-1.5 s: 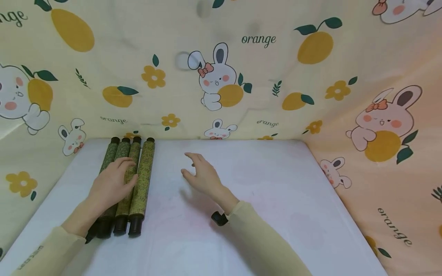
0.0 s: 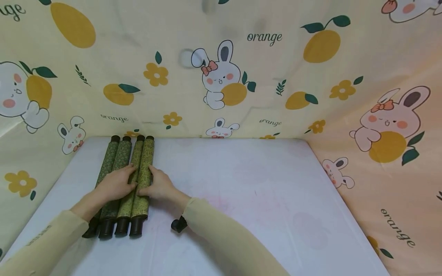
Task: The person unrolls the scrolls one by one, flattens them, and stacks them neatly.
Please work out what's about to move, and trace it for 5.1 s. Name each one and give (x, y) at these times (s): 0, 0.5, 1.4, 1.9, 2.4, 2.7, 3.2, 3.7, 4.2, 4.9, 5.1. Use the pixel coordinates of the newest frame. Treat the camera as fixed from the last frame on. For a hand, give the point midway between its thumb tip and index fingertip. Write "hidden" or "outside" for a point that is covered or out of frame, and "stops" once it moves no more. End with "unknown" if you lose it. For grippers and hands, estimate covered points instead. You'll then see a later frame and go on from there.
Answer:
yellow-green patterned scroll: (137, 184) (144, 183) (199, 186) (207, 187) stops
left hand: (140, 176) (147, 177) (200, 177) (209, 180) (211, 184) (208, 184) (201, 185) (197, 185) (190, 187) (184, 184) (183, 186)
right hand: (148, 176) (153, 177) (208, 180) (218, 183) (212, 183) (215, 184) (221, 186) (225, 187) (231, 188) (239, 188) (240, 188)

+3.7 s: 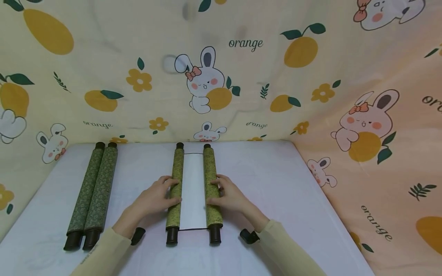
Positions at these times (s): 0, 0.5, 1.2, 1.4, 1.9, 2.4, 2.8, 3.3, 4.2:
left hand: (184, 189) (177, 192) (171, 189) (170, 191) (171, 195) (170, 198) (169, 200) (163, 200) (153, 202)
right hand: (212, 190) (219, 191) (226, 190) (227, 191) (227, 192) (232, 190) (237, 189) (246, 190) (251, 193)

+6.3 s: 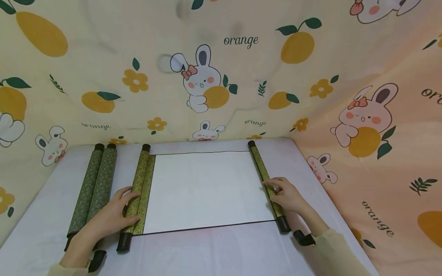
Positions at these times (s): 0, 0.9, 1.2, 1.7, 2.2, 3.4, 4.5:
yellow-green patterned scroll: (203, 190) (206, 189) (206, 190) (207, 189) (206, 186) (205, 179) (206, 179)
left hand: (146, 205) (144, 203) (146, 203) (145, 203) (144, 199) (145, 193) (94, 187)
right hand: (271, 190) (283, 188) (280, 190) (281, 189) (280, 185) (276, 180) (185, 166)

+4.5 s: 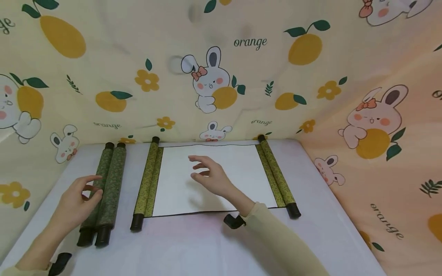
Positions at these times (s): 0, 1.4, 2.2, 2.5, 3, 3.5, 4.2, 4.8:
dark green patterned scroll: (106, 191) (106, 190) (105, 190) (106, 187) (136, 177) (180, 178) (213, 183) (214, 183)
left hand: (106, 184) (104, 189) (104, 189) (106, 187) (131, 175) (176, 173) (211, 180) (209, 181)
right hand: (194, 165) (107, 195) (106, 196) (109, 194) (145, 189) (190, 190) (221, 196) (224, 194)

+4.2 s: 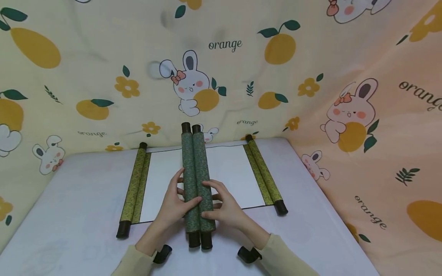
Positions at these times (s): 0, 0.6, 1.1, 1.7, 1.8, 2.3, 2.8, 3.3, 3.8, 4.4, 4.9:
left hand: (196, 182) (194, 183) (195, 184) (198, 185) (196, 186) (192, 186) (194, 189) (189, 187) (192, 187) (184, 186) (184, 186)
right hand: (205, 197) (208, 195) (210, 193) (207, 193) (208, 193) (214, 186) (213, 187) (218, 179) (215, 181) (219, 178) (221, 174)

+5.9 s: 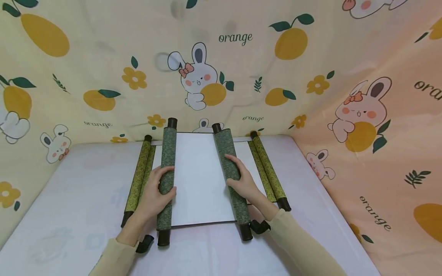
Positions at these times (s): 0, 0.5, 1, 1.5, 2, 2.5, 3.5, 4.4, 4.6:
left hand: (179, 177) (181, 179) (175, 178) (172, 175) (172, 175) (166, 173) (164, 173) (161, 172) (158, 172)
right hand: (231, 167) (231, 166) (236, 164) (242, 162) (241, 162) (245, 160) (249, 160) stops

